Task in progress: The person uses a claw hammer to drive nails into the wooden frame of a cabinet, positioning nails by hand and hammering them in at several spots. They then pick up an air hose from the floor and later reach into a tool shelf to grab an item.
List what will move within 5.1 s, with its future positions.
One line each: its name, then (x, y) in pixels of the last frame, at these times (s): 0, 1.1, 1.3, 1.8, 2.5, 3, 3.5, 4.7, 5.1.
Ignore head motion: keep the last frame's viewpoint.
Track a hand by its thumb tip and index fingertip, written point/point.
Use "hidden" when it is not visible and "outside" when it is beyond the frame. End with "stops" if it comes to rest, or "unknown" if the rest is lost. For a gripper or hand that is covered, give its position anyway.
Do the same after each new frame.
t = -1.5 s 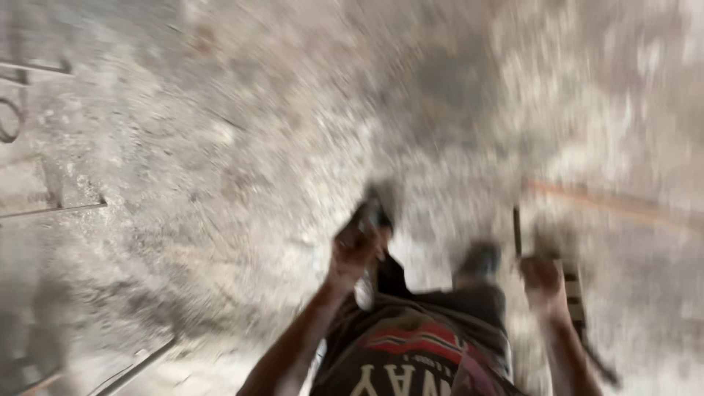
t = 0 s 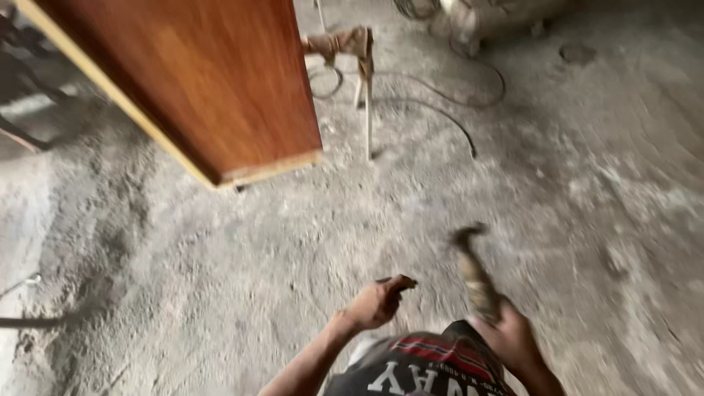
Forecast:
claw hammer with wooden handle: (474, 273) (318, 40) (295, 28) outside outside outside outside outside outside
dark metal nail punch: (396, 282) (277, 65) (243, 54) outside outside outside outside outside outside
left hand: (397, 296)/(410, 278) (282, 67)/(276, 63) (243, 49)/(236, 44) outside outside outside outside outside outside
right hand: (474, 318)/(484, 302) (336, 57)/(331, 49) (317, 41)/(313, 36) outside outside outside outside outside outside

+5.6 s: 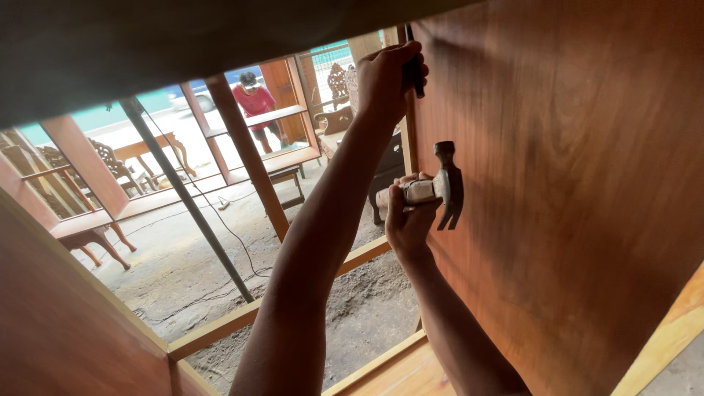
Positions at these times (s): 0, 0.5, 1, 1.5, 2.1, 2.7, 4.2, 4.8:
claw hammer with wooden handle: (427, 190) (407, 148) (428, 137) (442, 167) (456, 187) (465, 183) (466, 132) (417, 118)
dark metal nail punch: (415, 61) (413, 62) (415, 56) (405, 87) (405, 70) (385, 35) hidden (393, 43)
left hand: (418, 35)/(423, 41) (415, 33)/(420, 41) (418, 25)/(424, 33) (407, 39)/(411, 47) (405, 65)/(402, 51) (397, 17)/outside (391, 31)/(406, 25) (385, 29)/(408, 15)
right hand: (394, 185)/(416, 174) (382, 164)/(402, 150) (396, 156)/(425, 144) (409, 178)/(440, 163) (431, 210)/(459, 189) (439, 207)/(463, 192) (436, 159)/(484, 126) (415, 154)/(444, 120)

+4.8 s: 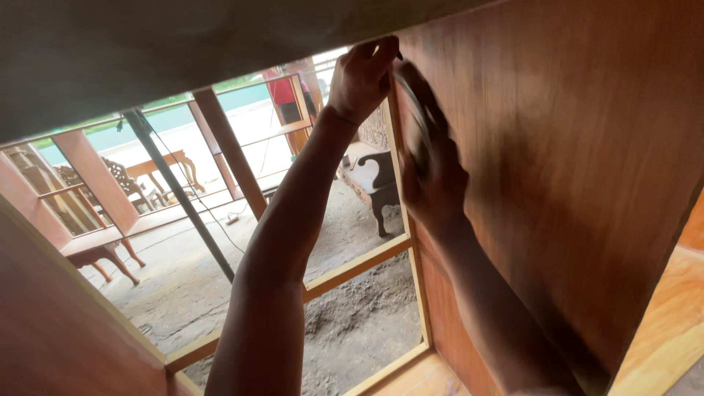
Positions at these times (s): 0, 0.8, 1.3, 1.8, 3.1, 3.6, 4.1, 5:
claw hammer with wooden handle: (421, 126) (425, 110) (452, 240) (449, 268) (496, 272) (487, 195) (441, 96) (448, 131)
dark metal nail punch: (396, 54) (400, 181) (402, 242) (419, 235) hidden hidden hidden hidden
left hand: (389, 41)/(411, 26) (400, 47)/(420, 27) (396, 232)/(386, 221) (405, 255)/(399, 244) unknown
right hand: (420, 163)/(449, 128) (421, 146)/(441, 115) (419, 258)/(438, 254) (418, 279)/(437, 276) (476, 304)/(497, 281) (473, 240)/(514, 184) (432, 149)/(467, 100) (434, 171)/(474, 125)

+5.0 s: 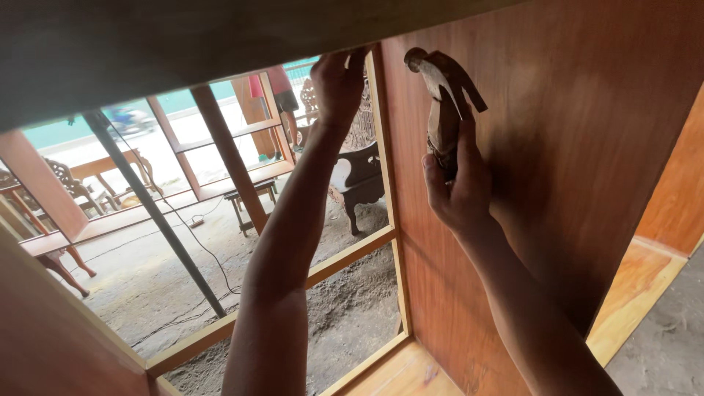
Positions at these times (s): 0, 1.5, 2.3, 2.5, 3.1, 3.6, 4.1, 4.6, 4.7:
claw hammer with wooden handle: (444, 121) (458, 106) (449, 117) (435, 110) (502, 338) outside outside outside outside
dark metal nail punch: hidden hidden (386, 38) (385, 35) (377, 289) outside outside hidden hidden
left hand: (374, 23)/(371, 10) (379, 7)/outside (395, 8)/outside (398, 4)/outside (371, 271)/(373, 281) outside outside unknown
right hand: (431, 159)/(468, 116) (436, 146)/(482, 102) (427, 145)/(463, 101) (416, 139)/(447, 95) (498, 366)/(514, 319) outside outside unknown

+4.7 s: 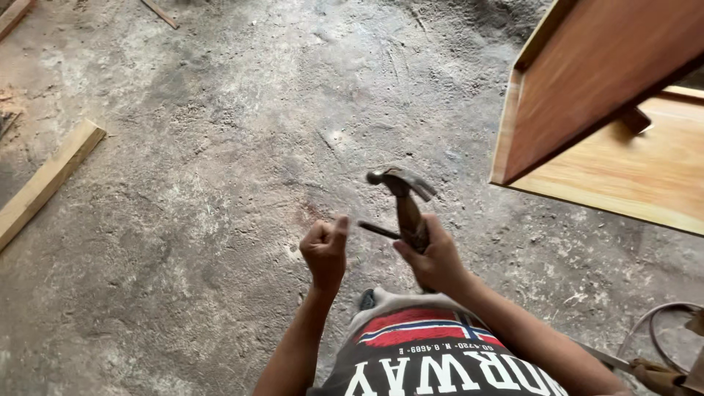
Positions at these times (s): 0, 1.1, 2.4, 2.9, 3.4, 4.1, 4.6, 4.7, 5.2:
claw hammer with wooden handle: (409, 218) outside outside outside hidden hidden hidden hidden hidden
dark metal nail punch: (381, 230) outside outside hidden hidden hidden hidden hidden hidden
left hand: (351, 221)/(338, 237) outside outside unknown
right hand: (398, 244)/(415, 231) outside outside outside unknown

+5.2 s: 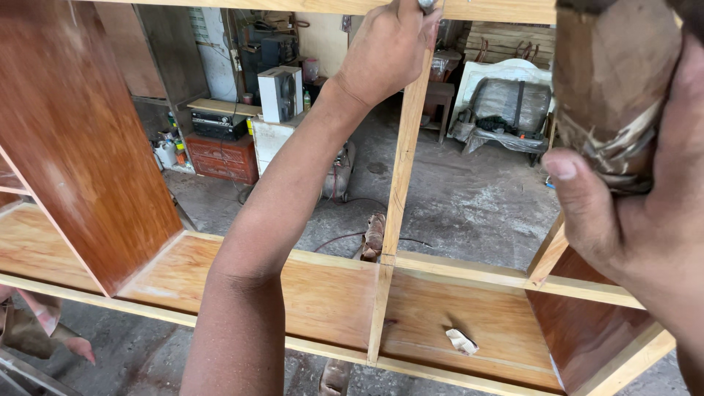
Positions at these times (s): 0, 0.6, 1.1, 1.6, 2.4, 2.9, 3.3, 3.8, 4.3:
claw hammer with wooden handle: (611, 82) (521, 85) (596, 281) outside outside outside outside (586, 233) (449, 216)
dark metal nail punch: (426, 6) (380, 58) (339, 105) outside outside outside (622, 308) (543, 260) (476, 241)
left hand: (434, 19)/(422, 5) (428, 27)/outside (362, 103)/(362, 99) (552, 385)/outside outside outside (619, 305)/(626, 305) (550, 257)/(539, 261) (471, 234)/(467, 234)
right hand: (550, 157)/(657, 37) (515, 148)/(571, 57) (567, 321)/(626, 288) outside outside outside outside (601, 242)/(592, 239) (468, 224)/(450, 218)

